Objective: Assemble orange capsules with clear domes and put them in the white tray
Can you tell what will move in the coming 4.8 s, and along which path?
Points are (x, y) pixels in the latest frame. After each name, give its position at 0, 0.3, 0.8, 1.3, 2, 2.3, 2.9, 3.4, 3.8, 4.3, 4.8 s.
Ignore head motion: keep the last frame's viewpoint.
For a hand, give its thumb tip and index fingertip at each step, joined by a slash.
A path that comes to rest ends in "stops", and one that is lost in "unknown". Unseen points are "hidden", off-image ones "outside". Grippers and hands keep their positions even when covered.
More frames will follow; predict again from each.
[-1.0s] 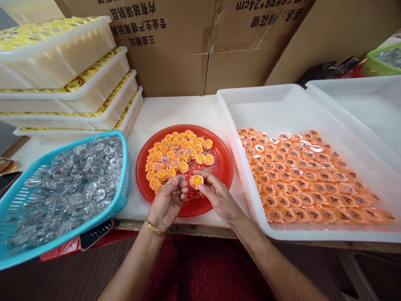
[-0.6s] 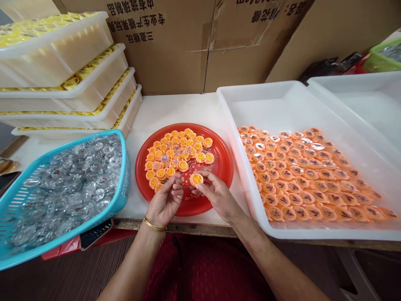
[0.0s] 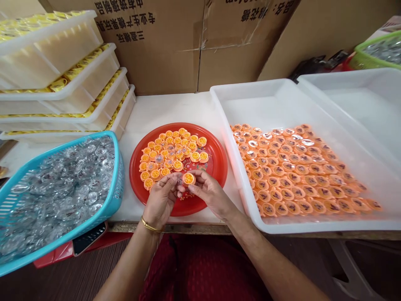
orange capsule: (189, 178) (188, 180) (188, 181) (190, 181) (274, 116) (265, 126) hidden hidden hidden hidden hidden
clear plastic dome: (179, 177) (187, 178) (188, 180) (190, 180) (274, 115) (265, 125) hidden hidden hidden hidden hidden
orange capsule: (204, 156) (204, 156) (204, 156) (204, 156) (204, 156) (204, 156) (204, 156) (202, 157) (200, 161) (198, 168) (193, 175)
left hand: (178, 176)/(180, 174) (186, 175)/(187, 174) (190, 177)/(188, 176) (190, 181)/(189, 184) (192, 184)/(190, 183) (196, 182)/(194, 183) (190, 181)/(189, 183) (173, 185)/(175, 183) (174, 186)/(178, 184) (171, 162)/(171, 162) (176, 171)/(177, 175)
right hand: (189, 185)/(188, 175) (188, 185)/(185, 175) (186, 186)/(182, 176) (191, 181)/(187, 173) (275, 113)/(273, 111) (263, 121)/(266, 122) (249, 125)/(242, 122) (200, 164)/(203, 147) (202, 166)/(204, 151) (197, 170)/(201, 166) (193, 179)/(191, 168)

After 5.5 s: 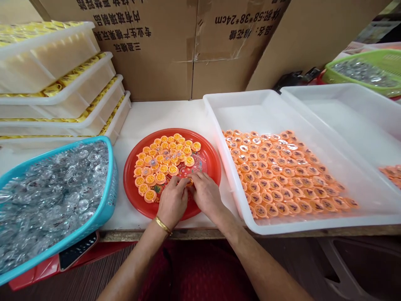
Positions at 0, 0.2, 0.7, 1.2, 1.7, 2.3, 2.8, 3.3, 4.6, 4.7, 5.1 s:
clear plastic dome: (179, 185) (182, 187) hidden hidden hidden (180, 173) hidden hidden (187, 178) stops
left hand: (184, 189)/(191, 186) (182, 191)/(187, 187) (185, 190)/(189, 186) (184, 188)/(188, 184) (189, 189)/(189, 194) (186, 174)/(183, 171) (179, 191)/(178, 188) (177, 190)/(180, 191) (187, 178)/(185, 178) (185, 178)/(183, 179) (185, 176)/(183, 178)
right hand: (193, 183)/(188, 177) (191, 182)/(189, 175) (191, 182)/(190, 176) (190, 183)/(189, 174) (194, 182)/(190, 173) (187, 182)/(186, 163) (191, 182)/(190, 172) (190, 183)/(188, 173) (194, 182)/(191, 170) stops

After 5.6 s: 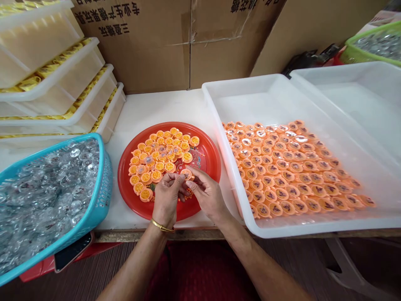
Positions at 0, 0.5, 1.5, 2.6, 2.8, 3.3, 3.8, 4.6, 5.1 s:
orange capsule: (186, 174) (188, 173) (188, 179) (194, 295) outside hidden (219, 298) (199, 228) (166, 223)
clear plastic dome: (185, 173) (188, 172) (188, 177) (194, 293) outside outside (220, 292) (199, 225) (167, 221)
left hand: (188, 173)/(182, 180) (191, 176)/(184, 171) (187, 181)/(186, 180) (198, 286)/(206, 265) outside unknown
right hand: (188, 180)/(186, 167) (192, 174)/(190, 167) (189, 185)/(188, 169) outside/(187, 286) unknown

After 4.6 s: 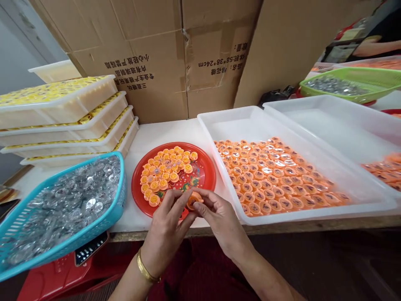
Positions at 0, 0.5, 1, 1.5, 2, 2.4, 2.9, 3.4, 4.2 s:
orange capsule: (195, 201) (173, 201) (176, 199) (175, 197) (173, 197) (176, 194) (179, 194) (178, 194) (181, 190)
clear plastic dome: (195, 199) (173, 201) (176, 198) (175, 196) (173, 196) (176, 193) (179, 193) (178, 193) (181, 188)
left hand: (192, 210)/(197, 192) (174, 209)/(175, 192) (173, 210)/(179, 194) (176, 204)/(179, 189) (168, 202)/(169, 188) (171, 202)/(172, 187) (180, 199)/(181, 184) (179, 199)/(181, 186) (180, 193)/(175, 187)
right hand: (192, 202)/(189, 189) (171, 210)/(170, 192) (171, 205)/(169, 194) (172, 203)/(170, 189) (178, 192)/(172, 184) (180, 190)/(175, 183) (183, 189)/(175, 187) (182, 188)/(176, 186) (183, 188)/(184, 181)

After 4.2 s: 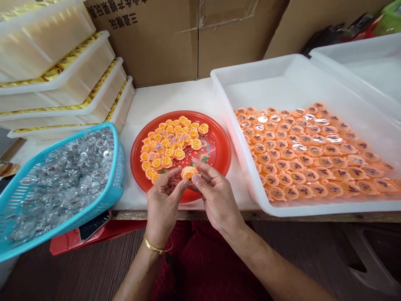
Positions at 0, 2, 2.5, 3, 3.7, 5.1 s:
orange capsule: (189, 173) (335, 80) (306, 98) (312, 99) stops
clear plastic dome: (189, 171) (335, 79) (306, 97) (312, 99) stops
orange capsule: (196, 144) (196, 144) (196, 144) (196, 144) (196, 141) (193, 171)
right hand: (192, 173)/(193, 161) (335, 68)/(335, 70) (304, 91)/(308, 88) (308, 89)/(306, 88) (192, 145)/(198, 134) (190, 176)/(195, 167)

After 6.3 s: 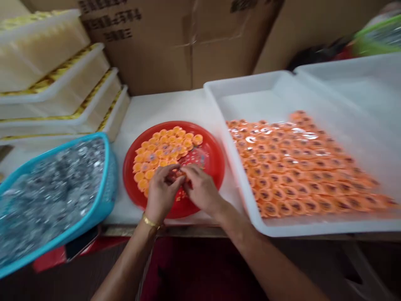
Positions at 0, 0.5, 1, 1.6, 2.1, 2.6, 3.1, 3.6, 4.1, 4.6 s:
clear plastic dome: hidden (171, 177) (168, 180) (170, 177) (173, 179) (173, 179) (171, 174) (169, 169) (172, 176) (179, 175)
left hand: (184, 176)/(179, 167) (171, 175)/(172, 180) (167, 178)/(168, 183) (167, 176)/(168, 175) (176, 177)/(171, 178) (167, 172)/(177, 180) (183, 170)/(176, 177) (165, 169)/(167, 168) (171, 171)/(169, 175) (177, 173)/(175, 177)
right hand: (183, 180)/(176, 172) (186, 179)/(177, 169) (185, 180)/(177, 169) (181, 179)/(177, 168) (180, 177)/(177, 168) (180, 177)/(176, 173) (181, 175)/(176, 173) (178, 179)/(176, 164) (179, 178)/(177, 163) (181, 179)/(175, 167)

